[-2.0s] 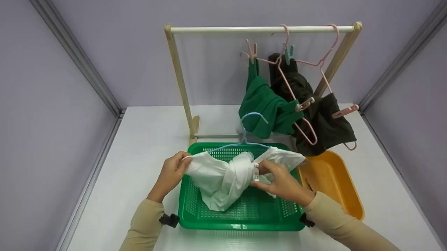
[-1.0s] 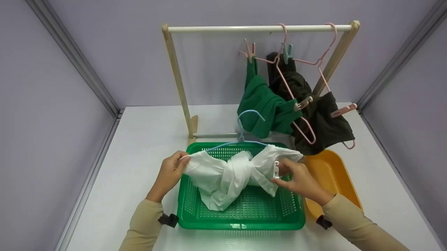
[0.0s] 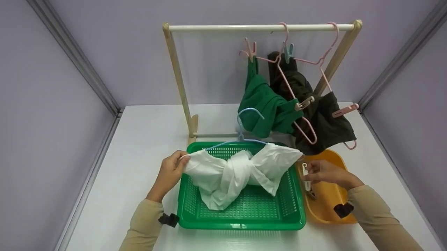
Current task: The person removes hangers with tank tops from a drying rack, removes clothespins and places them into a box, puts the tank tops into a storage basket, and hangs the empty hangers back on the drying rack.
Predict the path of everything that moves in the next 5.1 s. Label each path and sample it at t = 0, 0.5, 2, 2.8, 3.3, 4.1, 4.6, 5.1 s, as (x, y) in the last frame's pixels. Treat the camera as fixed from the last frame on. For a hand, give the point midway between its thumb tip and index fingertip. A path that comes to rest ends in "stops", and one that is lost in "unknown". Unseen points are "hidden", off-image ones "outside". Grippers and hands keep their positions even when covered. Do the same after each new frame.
right hand: (305, 175) (310, 175) (311, 176) (309, 171) (304, 170) (298, 162) (289, 157) (281, 156)

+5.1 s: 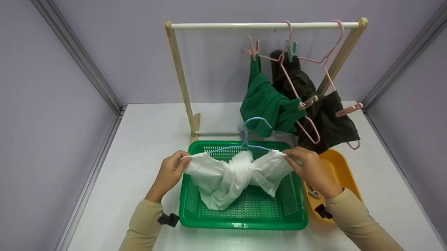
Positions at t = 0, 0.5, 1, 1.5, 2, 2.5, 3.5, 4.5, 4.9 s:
blue hanger: (246, 145) (243, 144) (234, 147) (223, 146) (223, 144) (222, 140) (226, 140) (239, 153) (243, 155)
left hand: (193, 157) (197, 157) (201, 156) (191, 157) (192, 156) (191, 152) (194, 151) (203, 161) (207, 162)
right hand: (283, 155) (282, 155) (276, 155) (288, 154) (301, 154) (303, 158) (282, 172) (278, 165) (272, 162)

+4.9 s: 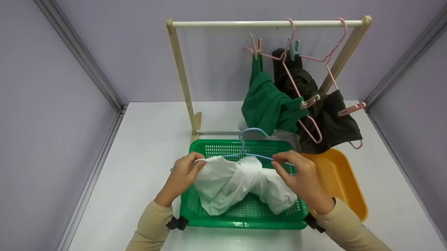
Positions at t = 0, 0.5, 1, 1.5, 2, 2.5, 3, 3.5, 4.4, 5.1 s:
blue hanger: (244, 153) (251, 157) (253, 159) (260, 158) (270, 155) (281, 153) (295, 151) (307, 152) (297, 154) (288, 152)
left hand: (208, 160) (215, 164) (218, 166) (213, 165) (206, 163) (199, 163) (194, 164) (202, 163) (229, 170) (233, 175)
right hand: (273, 161) (258, 159) (250, 160) (255, 158) (267, 155) (279, 153) (294, 150) (306, 149) (295, 152) (286, 150)

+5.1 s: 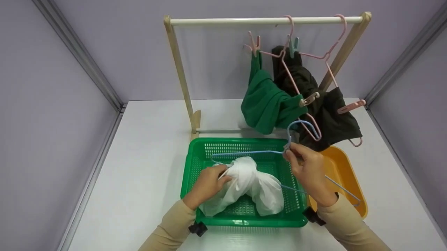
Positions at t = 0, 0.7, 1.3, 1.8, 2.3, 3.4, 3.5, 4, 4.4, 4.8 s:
blue hanger: (287, 150) (286, 146) (275, 154) (262, 166) (265, 160) (293, 142) (293, 142) (284, 148) (279, 151) (272, 152)
left hand: (233, 173) (238, 177) (240, 169) (245, 165) (248, 170) unknown
right hand: (285, 148) (284, 144) (273, 153) (261, 166) (264, 160) (293, 140) (292, 141) (282, 148) (277, 151) (270, 153)

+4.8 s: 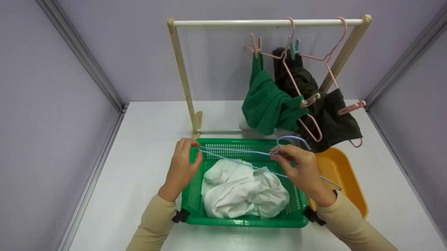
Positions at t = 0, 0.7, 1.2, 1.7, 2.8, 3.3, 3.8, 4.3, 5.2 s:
blue hanger: (274, 153) (269, 154) (263, 150) (232, 131) (183, 69) (181, 64) (181, 63) (183, 63) (184, 61)
left hand: (202, 147) (216, 160) (208, 157) (181, 146) (148, 114) (153, 106) (158, 112) (158, 118) (205, 142)
right hand: (272, 153) (266, 152) (267, 151) (273, 148) (268, 158) (267, 163) (271, 157) (285, 145) (290, 141)

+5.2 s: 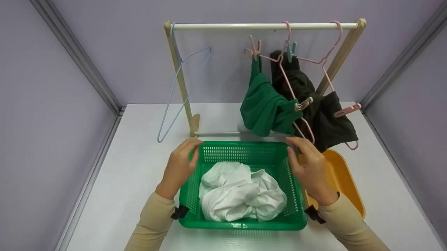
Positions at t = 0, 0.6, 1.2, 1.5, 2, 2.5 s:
beige clothespin: (304, 104) (304, 104) (314, 101) stops
left hand: (202, 145) (212, 161) (213, 162) stops
right hand: (287, 143) (301, 129) (309, 115) (310, 111) (313, 112) (306, 108)

